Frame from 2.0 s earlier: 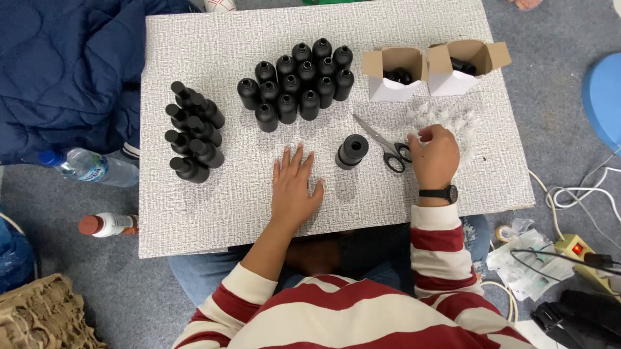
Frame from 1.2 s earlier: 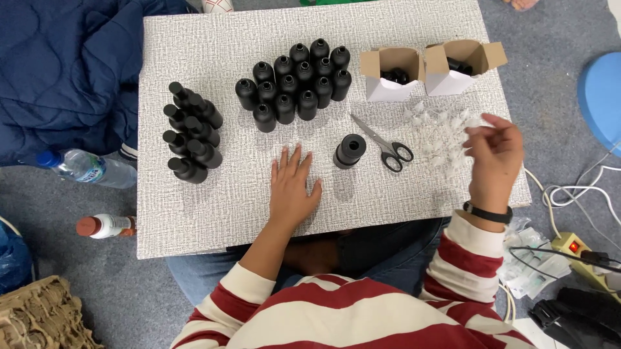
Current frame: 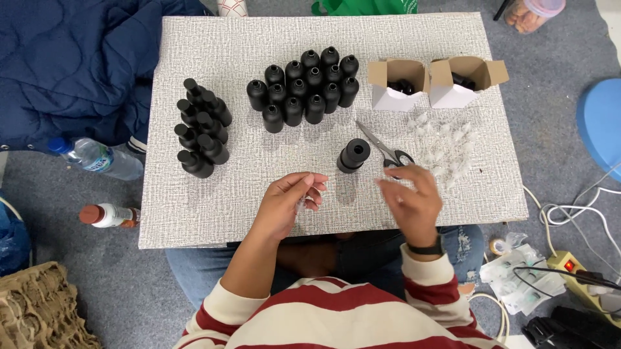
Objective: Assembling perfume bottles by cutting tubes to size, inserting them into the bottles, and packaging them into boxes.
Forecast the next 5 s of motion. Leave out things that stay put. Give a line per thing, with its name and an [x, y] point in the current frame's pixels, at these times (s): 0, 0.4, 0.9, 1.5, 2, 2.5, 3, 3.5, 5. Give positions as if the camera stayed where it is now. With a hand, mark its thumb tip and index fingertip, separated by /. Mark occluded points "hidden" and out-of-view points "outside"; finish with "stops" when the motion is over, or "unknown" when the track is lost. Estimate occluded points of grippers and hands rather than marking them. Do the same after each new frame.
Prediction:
black-handled scissors: [387, 151] [387, 151] [386, 152] [418, 152] [403, 178] [400, 178] [396, 180] [375, 190] [368, 188]
clear spray pump with tube: [308, 198] [303, 174] [287, 171] [281, 136] [335, 175] [360, 180] [347, 176] [353, 162] [362, 167]
left hand: [310, 176]/[321, 176] [304, 179]/[315, 165] [286, 170]/[303, 169] [291, 145]/[310, 138] [334, 174]/[335, 153] [348, 175]/[355, 173] [339, 164]/[343, 169] [349, 178]/[351, 168] [356, 181]/[357, 165]
right hand: [382, 181]/[377, 183] [399, 166]/[404, 156] [395, 169]/[401, 166] [396, 181]/[403, 173] [386, 212]/[368, 199] [369, 217]/[361, 190] [389, 229]/[353, 179] [362, 236]/[351, 198] [349, 217]/[360, 211]

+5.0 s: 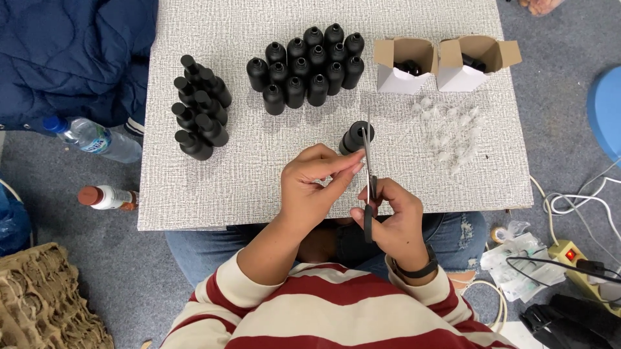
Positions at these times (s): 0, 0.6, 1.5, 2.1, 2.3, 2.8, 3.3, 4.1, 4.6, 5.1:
black-handled scissors: [370, 177] [371, 176] [377, 173] [377, 173] [378, 173] [403, 167] [449, 164] [451, 159] [446, 160] [427, 145]
clear spray pump with tube: [364, 155] [366, 154] [367, 158] [367, 158] [367, 158] [390, 157] [433, 157] [432, 154] [428, 155] [382, 161]
left hand: [357, 169]/[359, 153] [360, 168]/[364, 154] [360, 169]/[366, 159] [358, 168]/[367, 157] [358, 169]/[367, 158] [378, 166]/[390, 156] [425, 163]/[433, 152] [428, 160]/[431, 153] [423, 159]/[427, 152] [387, 168]/[393, 157]
right hand: [350, 207]/[361, 201] [351, 205]/[362, 202] [355, 206]/[365, 203] [355, 204]/[367, 204] [357, 203]/[367, 207] [373, 199]/[382, 209] [414, 188]/[414, 209] [418, 178]/[411, 200] [413, 179]/[410, 203] [409, 176]/[419, 176]

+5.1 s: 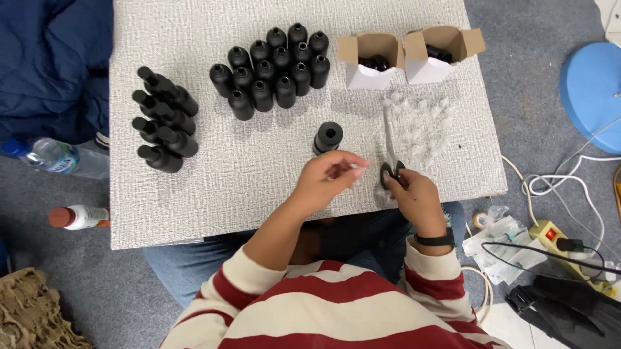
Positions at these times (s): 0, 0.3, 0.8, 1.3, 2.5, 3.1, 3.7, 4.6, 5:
black-handled scissors: [391, 153] [381, 147] [369, 136] [336, 133] stops
clear spray pump with tube: [355, 167] [312, 172] [302, 165] [309, 158] [339, 146] [346, 141] [394, 100] [375, 103] [342, 112]
black perfume bottle: [222, 80] [222, 80] [222, 80] [222, 80] [227, 84] [204, 63] [243, 129] [247, 140] [257, 143]
left hand: [361, 173]/[366, 162] [306, 167]/[308, 161] [267, 147]/[268, 144] [269, 137]/[270, 135] [228, 99]/[222, 66] [216, 62]/[195, 46] [245, 137]/[260, 104] [250, 148]/[268, 121] [263, 152]/[276, 129]
right hand: [386, 178]/[397, 176] [392, 169]/[402, 166] [387, 160]/[396, 163] [334, 160]/[325, 148] [343, 155]/[341, 145] [352, 154]/[354, 137] [400, 110]/[413, 94] [380, 108]/[389, 95] [354, 116]/[352, 111]

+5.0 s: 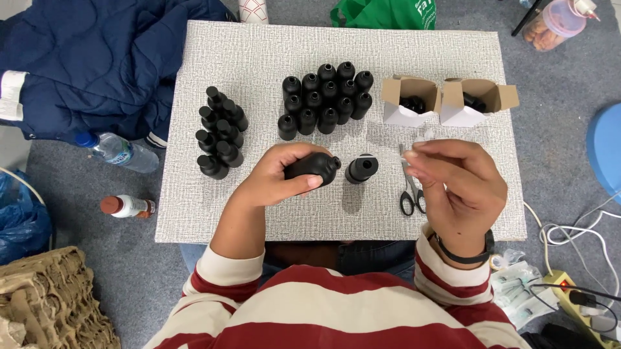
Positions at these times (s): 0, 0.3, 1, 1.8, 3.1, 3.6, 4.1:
clear spray pump with tube: [400, 156] [378, 162] [349, 173] [348, 176] [350, 174] [347, 168] [345, 173]
black perfume bottle: [312, 170] [313, 173] [320, 181] [320, 189] [328, 192] [323, 187] [319, 190]
left hand: [318, 179]/[331, 160] [320, 182]/[333, 164] [327, 190]/[339, 171] [326, 178]/[338, 186] [336, 171]/[344, 188] [326, 161]/[340, 184] [327, 168]/[335, 183]
right hand: [410, 162]/[410, 158] [404, 162]/[391, 166] [364, 171]/[351, 172] [353, 172]/[352, 179] [350, 163]/[351, 180] [354, 170]/[346, 159] [348, 172]/[343, 165]

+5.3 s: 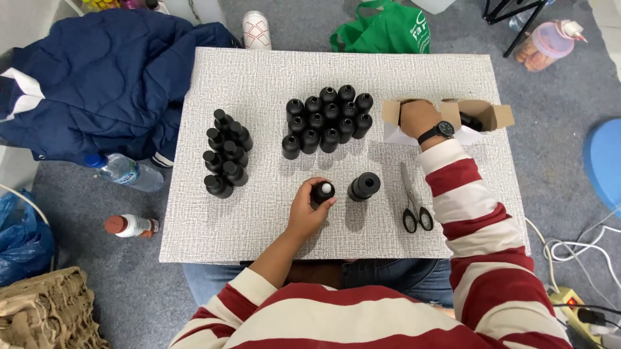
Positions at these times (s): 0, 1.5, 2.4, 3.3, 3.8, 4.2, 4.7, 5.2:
clear spray pump with tube: [327, 188] [328, 189] [333, 172] [351, 199] [349, 200] [349, 210] [353, 210] [356, 203]
black perfume bottle: [321, 194] [322, 195] [316, 192] [323, 205] [321, 204] [323, 213] [327, 214] [329, 213]
small black spray cap: hidden [420, 112] [379, 163] [363, 197] [360, 200] [360, 210] [364, 209] [366, 200]
left hand: [339, 201]/[326, 183] [340, 201]/[327, 184] [322, 189]/[327, 170] [335, 202]/[341, 189] [338, 202]/[341, 191] [332, 212]/[345, 199] [333, 213]/[348, 201] [340, 205]/[350, 196]
right hand: [405, 112]/[410, 114] [430, 102]/[421, 103] [380, 171]/[381, 153] [365, 202]/[363, 191] [361, 204]/[359, 198] [367, 220]/[377, 205] [368, 215]/[376, 215] [372, 200]/[379, 208]

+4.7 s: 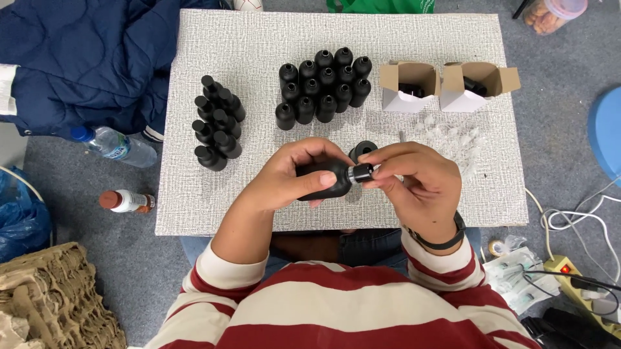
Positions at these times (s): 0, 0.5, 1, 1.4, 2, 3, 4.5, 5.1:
clear spray pump with tube: [351, 174] [354, 167] [350, 169] [355, 172] [338, 159] [346, 162] [356, 164] [352, 172]
black perfume bottle: [323, 179] [325, 178] [328, 178] [331, 188] [318, 178] [319, 166] [326, 167] [323, 172]
small black spray cap: [363, 173] [365, 164] [360, 168] [371, 167] [404, 145] [357, 160] [366, 163] [363, 172]
left hand: [330, 177]/[346, 165] [337, 169]/[348, 161] [348, 171]/[351, 160] [344, 172]/[354, 168] [325, 163]/[335, 156] [332, 185]/[331, 149] [338, 180]/[338, 155] [332, 182]/[335, 162]
right hand: [367, 179]/[375, 179] [371, 164]/[378, 172] [367, 164]/[370, 172] [374, 162]/[383, 168] [416, 144]/[412, 145] [360, 170]/[359, 148] [360, 168]/[359, 162] [363, 169]/[356, 162]

